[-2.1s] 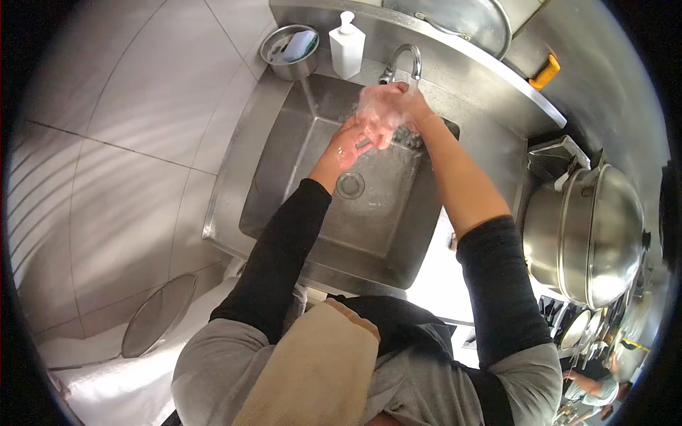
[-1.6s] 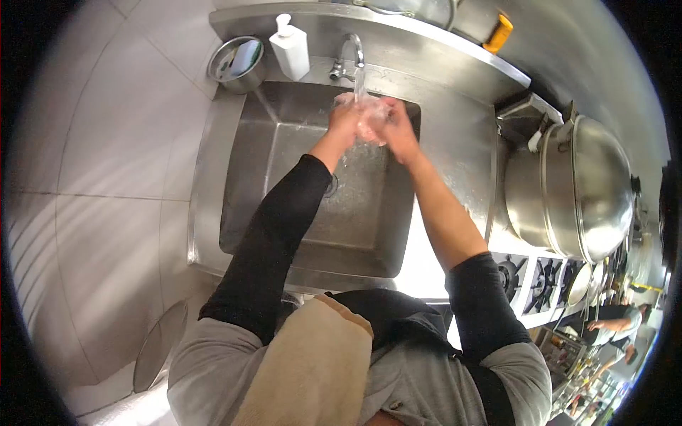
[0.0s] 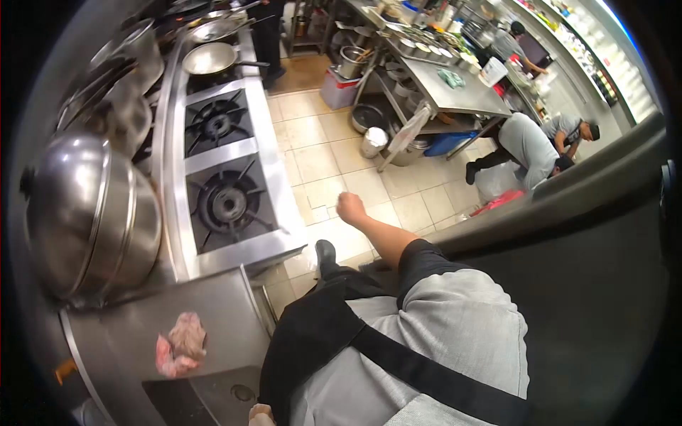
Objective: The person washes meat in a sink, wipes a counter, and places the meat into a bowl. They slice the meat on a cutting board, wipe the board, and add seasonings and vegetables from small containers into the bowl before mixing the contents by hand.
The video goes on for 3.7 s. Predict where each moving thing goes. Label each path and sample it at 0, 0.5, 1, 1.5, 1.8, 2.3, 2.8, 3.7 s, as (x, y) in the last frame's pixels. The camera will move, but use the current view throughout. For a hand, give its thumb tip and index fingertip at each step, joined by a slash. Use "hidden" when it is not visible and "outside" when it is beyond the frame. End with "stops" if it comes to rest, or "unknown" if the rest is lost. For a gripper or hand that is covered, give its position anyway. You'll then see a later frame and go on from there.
gray-green cloth: (451, 78) (451, 78) (451, 78) (451, 78) (451, 78) (463, 95) (463, 93) (450, 76)

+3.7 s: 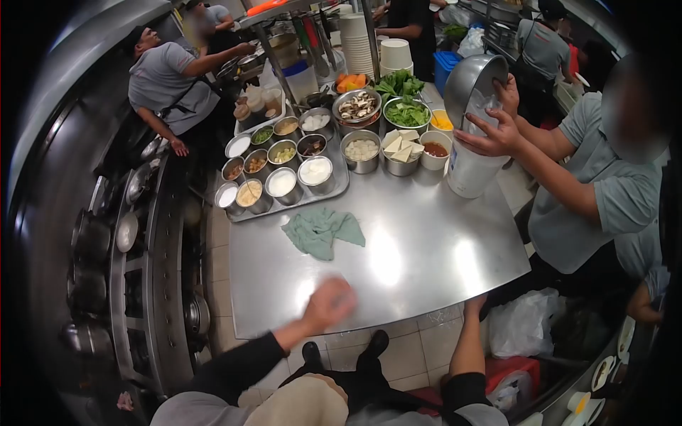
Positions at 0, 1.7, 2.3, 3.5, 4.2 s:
steel mixing bowl: hidden (447, 365) (296, 342) (133, 405) (132, 401)
left hand: (351, 298)/(350, 289) (414, 292)/(422, 294) (251, 370)/(263, 343) (136, 415)/(140, 415) (121, 404)/(120, 406)
right hand: (471, 281)/(474, 280) (452, 388)/(455, 387) (334, 344)/(332, 326) (120, 352)/(121, 351) (123, 377)/(124, 377)

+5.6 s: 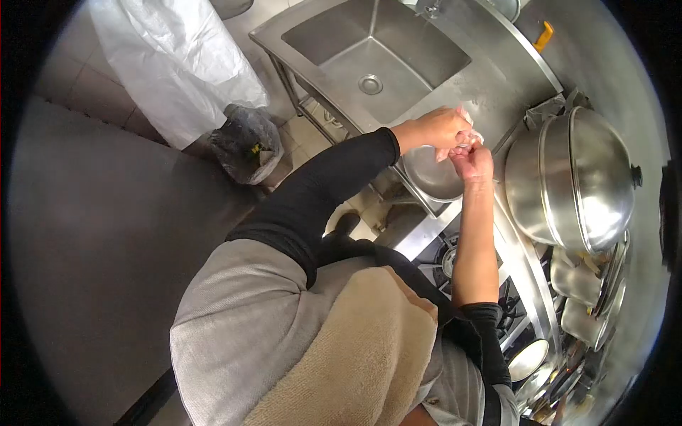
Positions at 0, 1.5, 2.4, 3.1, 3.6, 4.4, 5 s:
clear plastic meat bag: (465, 134) (440, 155) (466, 126) (468, 122) (451, 91) hidden hidden
left hand: (467, 138)/(464, 134) (457, 139)/(461, 134) (459, 134)/(461, 123) (472, 136)/(470, 120) (459, 90)/(457, 90) (295, 117)/(284, 112) (454, 118)/(453, 119)
right hand: (473, 133)/(465, 127) (467, 154)/(465, 151) (494, 133)/(496, 130) (497, 137)/(504, 128) (488, 132)/(495, 119) (450, 130)/(446, 126) (461, 140)/(460, 136)

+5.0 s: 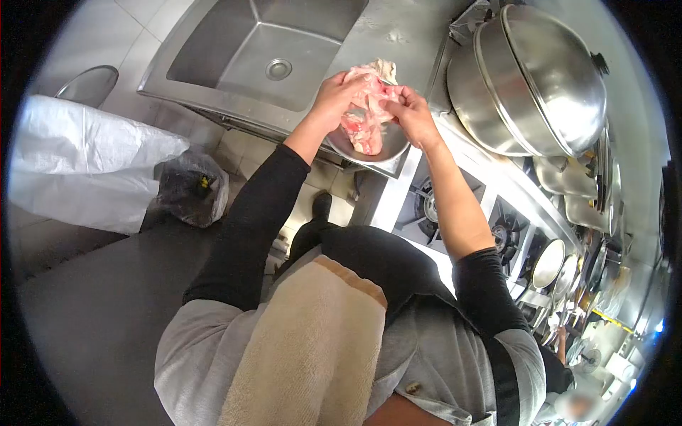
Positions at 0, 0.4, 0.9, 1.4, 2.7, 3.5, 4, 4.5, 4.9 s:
long ragged piece of raw meat: (372, 94) (382, 104) (368, 96) (369, 110) (341, 71) (412, 98) (393, 95) (369, 120) (377, 105)
left hand: (367, 76)/(367, 76) (370, 94)/(372, 88) (373, 93)/(375, 91) (365, 94)/(375, 93) (336, 65)/(338, 60) (391, 124)/(393, 117) (391, 121)/(394, 118) (372, 104)/(377, 119) (368, 82)/(373, 96)
right hand: (385, 96)/(383, 91) (394, 96)/(389, 90) (389, 86)/(398, 91) (382, 95)/(376, 90) (363, 125)/(381, 111) (425, 77)/(409, 71) (402, 80)/(388, 84) (383, 117)/(377, 97) (396, 80)/(386, 83)

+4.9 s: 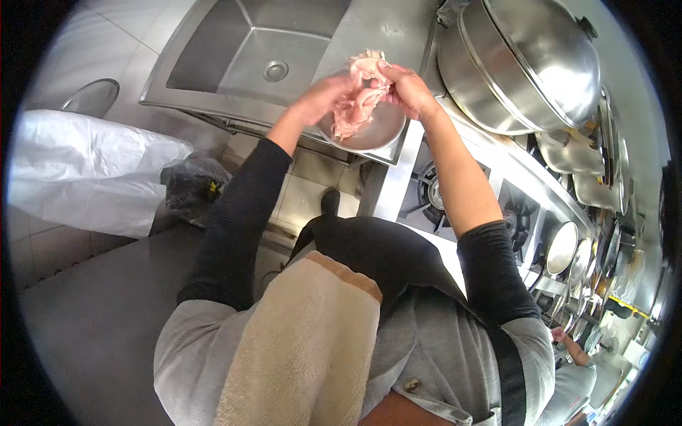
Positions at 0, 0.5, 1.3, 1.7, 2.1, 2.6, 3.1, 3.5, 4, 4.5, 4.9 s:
thick pink piece of raw meat: (346, 125) (346, 125) (365, 114) (474, 248) (453, 409) outside outside outside stops
long ragged piece of raw meat: (364, 91) (360, 99) (361, 99) (479, 204) (461, 407) outside outside outside outside outside outside
steel mixing bowl: (362, 112) (362, 112) (355, 109) (471, 218) (459, 399) outside outside outside stops
left hand: (352, 69)/(360, 82) (356, 98)/(357, 95) (319, 111)/(320, 103) (433, 228)/(439, 203) (466, 389)/(471, 386) outside outside outside outside outside outside
right hand: (379, 64)/(371, 69) (380, 73)/(374, 76) (433, 233)/(437, 233) (393, 344)/(395, 344) (353, 401)/(351, 402) outside outside outside outside outside outside

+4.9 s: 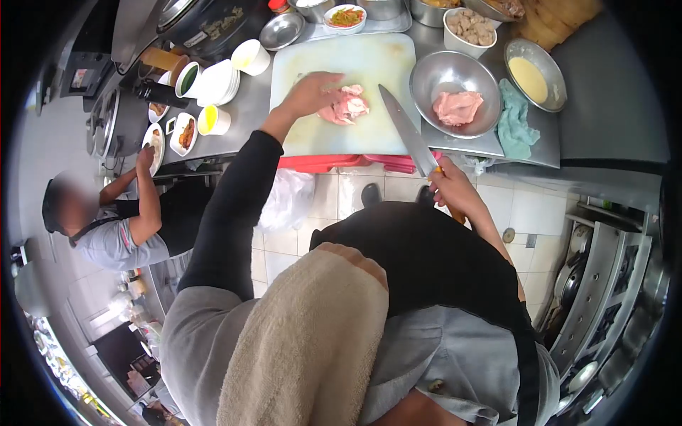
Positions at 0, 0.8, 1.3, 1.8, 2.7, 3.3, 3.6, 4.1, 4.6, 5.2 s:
long ragged piece of raw meat: (344, 104) (354, 90) (351, 96) (351, 96) (354, 96) (351, 105) (350, 104) (347, 107) (346, 103) (338, 37)
chef's knife with orange handle: (418, 147) (424, 145) (400, 138) (372, 120) (387, 154) (423, 186) (409, 165) (408, 164) (432, 161) (461, 146)
left hand: (336, 95)/(338, 80) (344, 111)/(330, 98) (344, 121)/(336, 102) (336, 112)/(334, 109) (345, 125)/(344, 121) (337, 127)/(337, 118) (334, 122)/(331, 120) (325, 130)/(326, 116) (343, 131)/(338, 113) (325, 32)/(332, 22)
right hand: (432, 171)/(432, 167) (441, 170)/(439, 173) (413, 156)/(410, 140) (379, 125)/(375, 106) (401, 166)/(396, 144) (445, 201)/(435, 179) (426, 182)/(420, 160) (422, 183)/(419, 162) (445, 189)/(445, 174) (470, 171)/(467, 170)

